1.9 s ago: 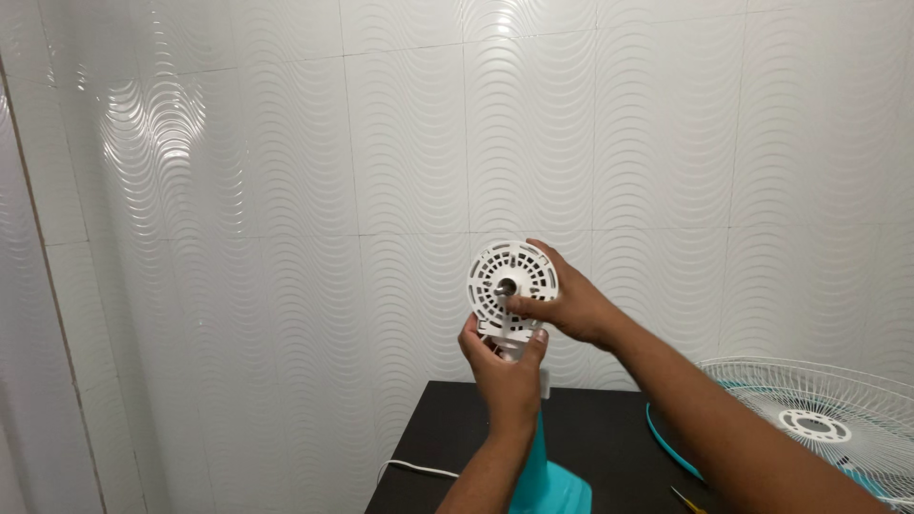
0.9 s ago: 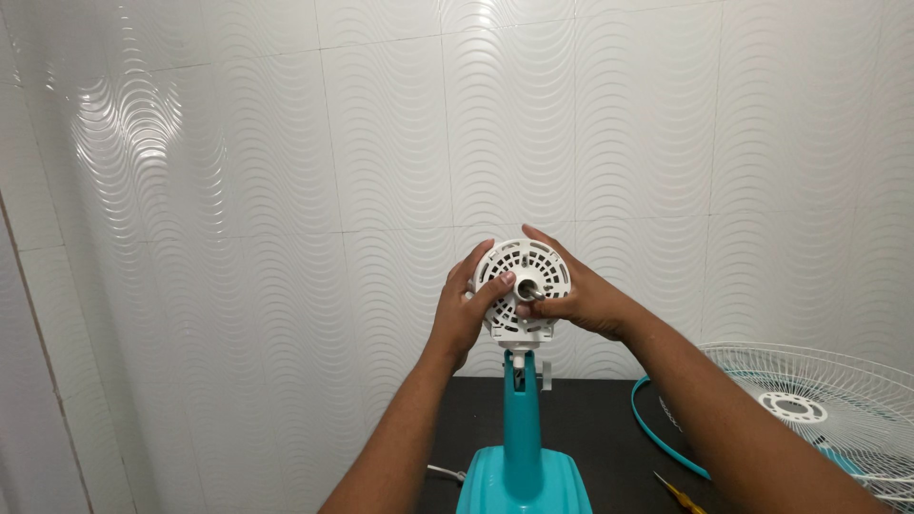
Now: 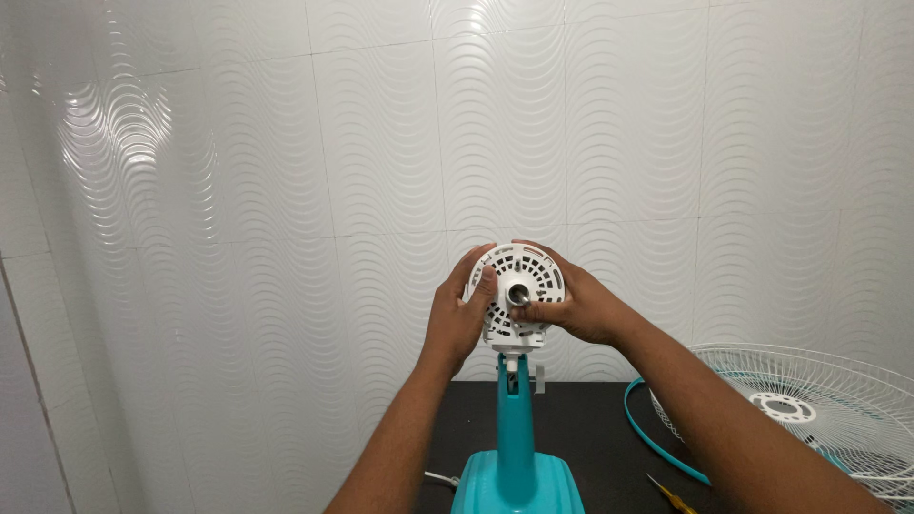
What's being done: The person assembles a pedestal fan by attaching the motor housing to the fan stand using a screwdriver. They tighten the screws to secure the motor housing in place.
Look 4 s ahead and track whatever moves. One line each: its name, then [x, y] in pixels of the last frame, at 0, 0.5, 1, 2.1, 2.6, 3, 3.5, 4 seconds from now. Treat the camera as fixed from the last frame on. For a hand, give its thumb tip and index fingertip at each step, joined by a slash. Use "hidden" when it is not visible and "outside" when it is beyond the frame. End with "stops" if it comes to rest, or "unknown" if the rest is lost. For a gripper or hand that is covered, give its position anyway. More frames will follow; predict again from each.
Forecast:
right hand: [513, 319]/[516, 247] [538, 259]/[517, 247] [524, 269]/[526, 247] [526, 276]/[529, 246] [523, 279]/[523, 244] [524, 278]/[533, 246] [525, 285]/[533, 247] [526, 258]/[524, 247]

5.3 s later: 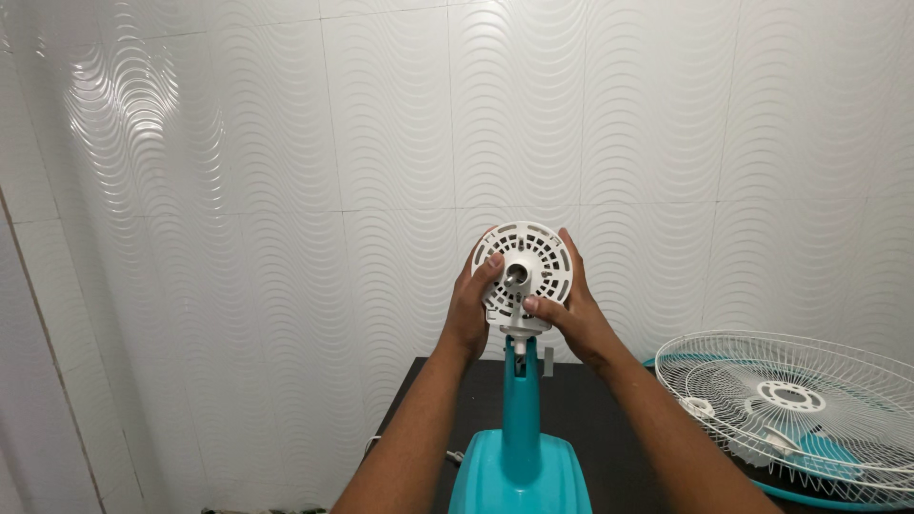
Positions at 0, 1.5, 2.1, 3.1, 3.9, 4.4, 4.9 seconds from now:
white fan motor housing with vented cover: [521, 273] [525, 272] [533, 273] [533, 274] [537, 271] [546, 270] [545, 273]
left hand: [496, 255]/[497, 234] [531, 299]/[475, 269] [562, 326]/[473, 289] [559, 329]/[475, 293] [556, 322]/[492, 286] [556, 320]/[505, 284] [533, 323]/[504, 304]
right hand: [527, 304]/[566, 237] [585, 246]/[529, 265] [591, 250]/[543, 254] [591, 256]/[547, 252] [594, 259]/[552, 257] [596, 265]/[590, 273] [591, 271]/[587, 272]

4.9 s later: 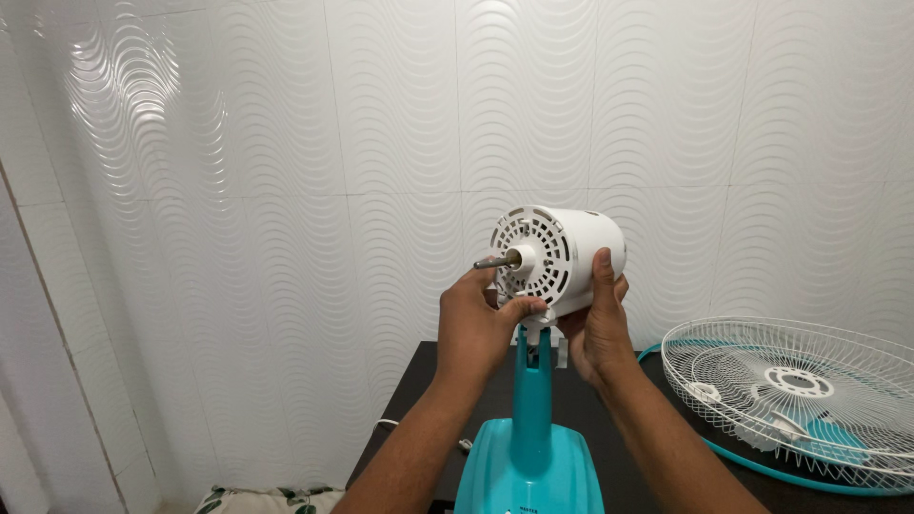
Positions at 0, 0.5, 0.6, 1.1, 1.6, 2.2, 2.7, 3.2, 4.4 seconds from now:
white fan motor housing with vented cover: [556, 258] [556, 259] [556, 258] [567, 256] [565, 258] [565, 257] [561, 260] [552, 260] [546, 243]
left hand: [542, 309]/[512, 289] [545, 299]/[503, 234] [543, 296]/[501, 234] [539, 291]/[490, 253] [535, 324]/[496, 259] [534, 328]/[495, 265] [536, 331]/[498, 260] [547, 327]/[494, 264] [512, 305]/[508, 279]
right hand: [604, 257]/[597, 257] [605, 257]/[580, 248] [604, 258]/[591, 254] [594, 270]/[620, 263] [590, 273]/[625, 265] [589, 276]/[622, 266] [635, 273]/[594, 257] [625, 266]/[572, 254] [531, 274]/[550, 258]

